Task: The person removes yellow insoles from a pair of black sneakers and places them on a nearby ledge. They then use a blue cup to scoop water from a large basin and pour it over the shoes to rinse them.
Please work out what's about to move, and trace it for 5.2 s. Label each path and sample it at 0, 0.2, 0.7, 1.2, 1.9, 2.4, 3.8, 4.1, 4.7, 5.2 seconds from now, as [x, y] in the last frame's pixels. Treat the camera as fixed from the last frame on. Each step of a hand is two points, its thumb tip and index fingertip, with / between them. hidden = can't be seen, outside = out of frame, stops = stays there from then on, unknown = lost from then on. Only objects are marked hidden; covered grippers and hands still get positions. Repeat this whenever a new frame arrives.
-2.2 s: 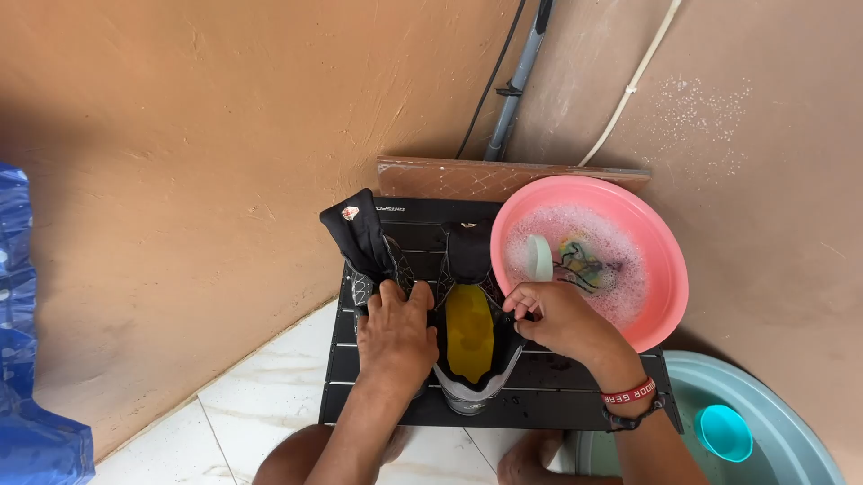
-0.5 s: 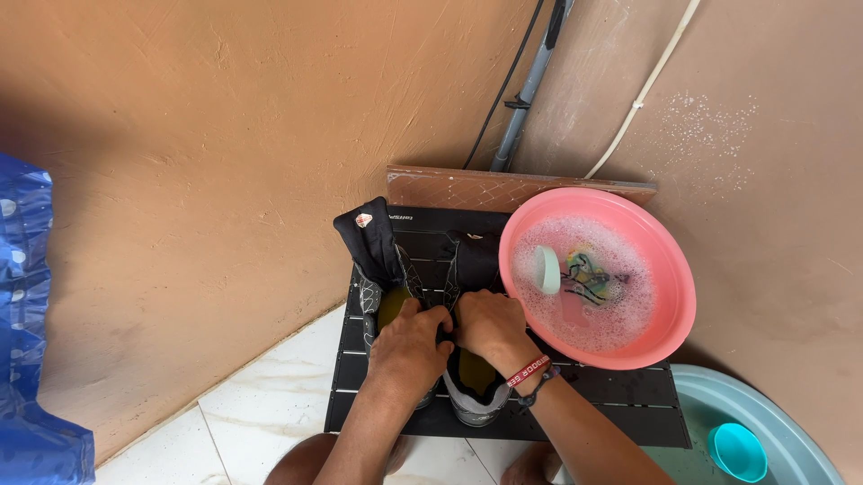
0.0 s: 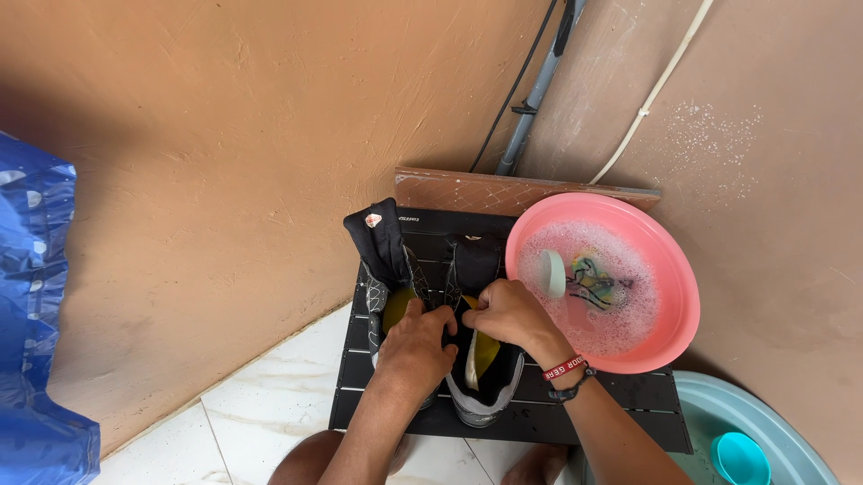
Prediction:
black sneaker: [395, 294] [395, 294] [395, 294] [395, 294] [395, 294] [395, 294] [395, 294] [395, 294] [395, 294] [397, 326]
yellow insole: [481, 344] [479, 347] [503, 323] [554, 335] [433, 260] [463, 272] [498, 172] stops
left hand: [452, 350]/[451, 336] [451, 352]/[450, 338] [461, 353]/[457, 337] [465, 354]/[459, 326] [431, 267]/[439, 259] [447, 272]/[457, 256] [453, 262]/[446, 238] [453, 263]/[443, 239] [412, 253]/[407, 239] [381, 329]/[369, 310]
right hand: [472, 321]/[493, 325] [478, 308]/[504, 312] [499, 295]/[516, 295] [564, 304]/[573, 313] [471, 306]/[465, 302] [498, 284]/[504, 245] [511, 188]/[525, 177] [514, 190]/[527, 173] [501, 228]/[510, 202] [421, 326]/[411, 318]

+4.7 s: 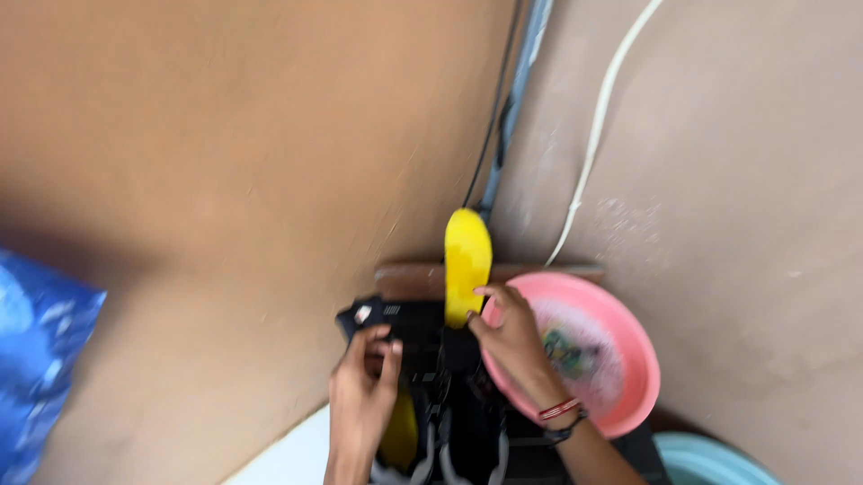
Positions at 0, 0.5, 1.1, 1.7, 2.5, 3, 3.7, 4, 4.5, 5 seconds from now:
yellow insole: [399, 431] [399, 431] [399, 431] [380, 424] [385, 420] [393, 422] [448, 369] [484, 228] [471, 260] [468, 272]
left hand: [395, 344]/[389, 332] [370, 421]/[357, 404] [348, 422]/[368, 417] [349, 427]/[365, 413] [357, 426]/[368, 416] [362, 433]/[374, 422] [372, 437]/[376, 427] [368, 435]/[378, 425] [375, 433]/[380, 424] [367, 420]/[375, 410]
right hand: [471, 314]/[475, 291] [408, 414]/[398, 407] [417, 408]/[427, 403] [400, 414]/[413, 405] [387, 385]/[411, 389] [384, 396]/[407, 403] [458, 348]/[477, 354] [480, 276]/[479, 263] [468, 298]/[482, 283] [468, 368]/[460, 355]

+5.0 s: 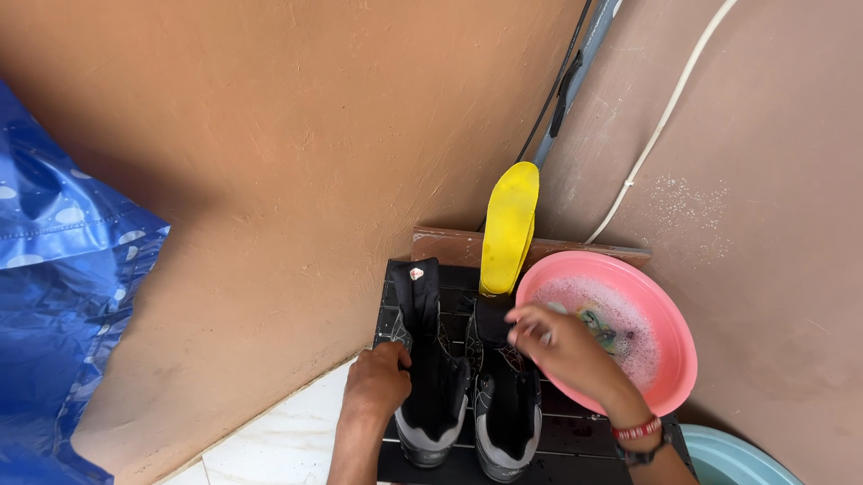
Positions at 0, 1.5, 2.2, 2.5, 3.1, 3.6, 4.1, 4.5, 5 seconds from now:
black sneaker: [506, 395] [506, 395] [500, 450] [474, 449] [451, 436] [488, 432] [496, 412] [499, 398] [588, 356]
black sneaker: [426, 370] [416, 291] [426, 303] [426, 303] [426, 303] [426, 303] [426, 303] [426, 303] [421, 297]
left hand: [400, 376]/[408, 368] [382, 326]/[361, 289] [456, 334]/[450, 307] [440, 428]/[433, 393] [439, 424]/[421, 407] [480, 420]/[452, 423] [479, 374]/[468, 372] [481, 372]/[457, 356] [392, 313]/[350, 297]
right hand: [511, 337]/[502, 323] [525, 392]/[531, 375] [534, 427]/[529, 402] [519, 409]/[501, 398] [462, 376]/[449, 371] [536, 377]/[540, 374] [520, 380]/[518, 344] [523, 360]/[517, 331] [533, 361]/[528, 339]

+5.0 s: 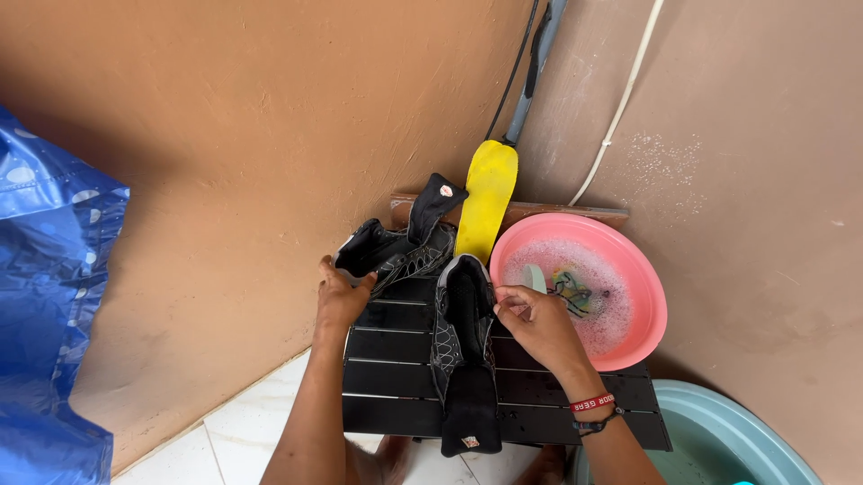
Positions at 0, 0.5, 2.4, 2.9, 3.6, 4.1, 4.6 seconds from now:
black sneaker: [394, 256] [415, 240] [413, 232] stops
blue plastic cup: hidden hidden outside outside outside [693, 474] [587, 352]
left hand: [368, 273]/[328, 259] [375, 258]/[353, 242] unknown
right hand: [500, 312]/[496, 292] [502, 309]/[499, 290] outside outside outside outside [613, 374]/[606, 360]

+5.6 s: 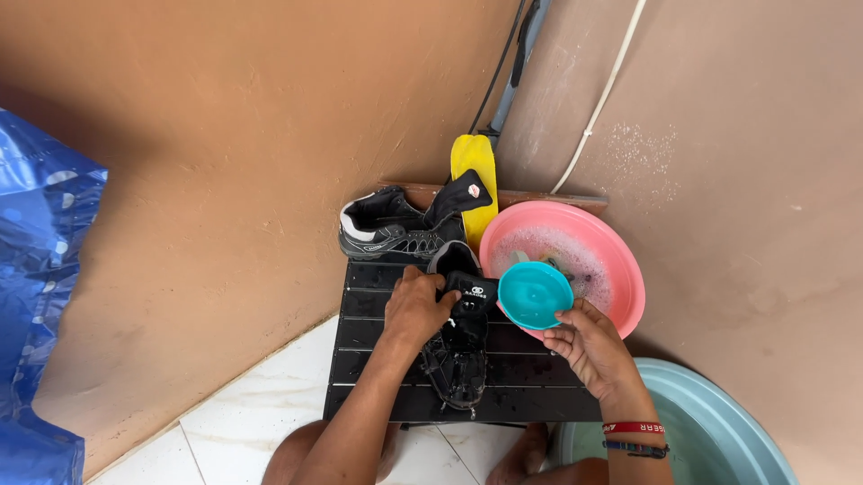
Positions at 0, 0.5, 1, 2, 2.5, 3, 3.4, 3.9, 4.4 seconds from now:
black sneaker: [457, 326] [456, 326] [455, 318] [443, 300] [449, 315] [459, 305] [464, 306] [467, 301] [456, 278]
blue plastic cup: [535, 295] [516, 325] [519, 326] [522, 296] [490, 257] [501, 232] [513, 234] stops
left hand: [453, 295]/[443, 288] [449, 288]/[441, 284] [480, 383]/[420, 339] [445, 315]/[413, 282] [441, 299]/[443, 239] [470, 302]/[458, 238] [489, 318]/[471, 241] [495, 320]/[461, 247] [491, 302]/[438, 242]
right hand: [554, 314]/[565, 316] [536, 341]/[547, 337] [542, 339]/[551, 336] [551, 314]/[547, 301] [517, 275]/[529, 269] [528, 255]/[537, 254] [537, 255]/[548, 256] [545, 255]/[559, 256] [538, 254]/[555, 255]

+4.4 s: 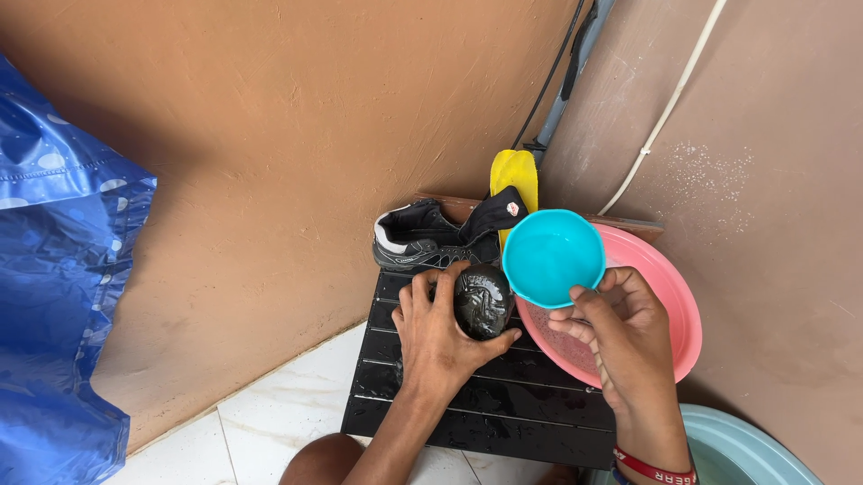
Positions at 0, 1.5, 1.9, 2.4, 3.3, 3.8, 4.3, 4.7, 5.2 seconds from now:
black sneaker: [483, 307] [460, 332] [469, 335] [468, 330] [443, 308] [454, 313] [467, 330] [457, 327] [455, 314]
blue plastic cup: [553, 259] [530, 255] [530, 253] [504, 259] [507, 294] [527, 289] [530, 281] [521, 288] [514, 290]
left hand: [519, 336]/[468, 266] [479, 303]/[442, 262] [469, 290]/[455, 252] [465, 290]/[450, 242] [416, 262]/[391, 238] [451, 272]/[411, 252] [450, 280]/[427, 265] [426, 268]/[410, 251] [464, 274]/[410, 250]
right hand: [576, 289]/[595, 292] [542, 287]/[563, 286] [543, 293]/[564, 294] [519, 298]/[538, 298] [522, 329]/[539, 323] [536, 322]/[555, 317] [529, 319]/[560, 310] [539, 321]/[570, 305] [519, 329]/[558, 296]

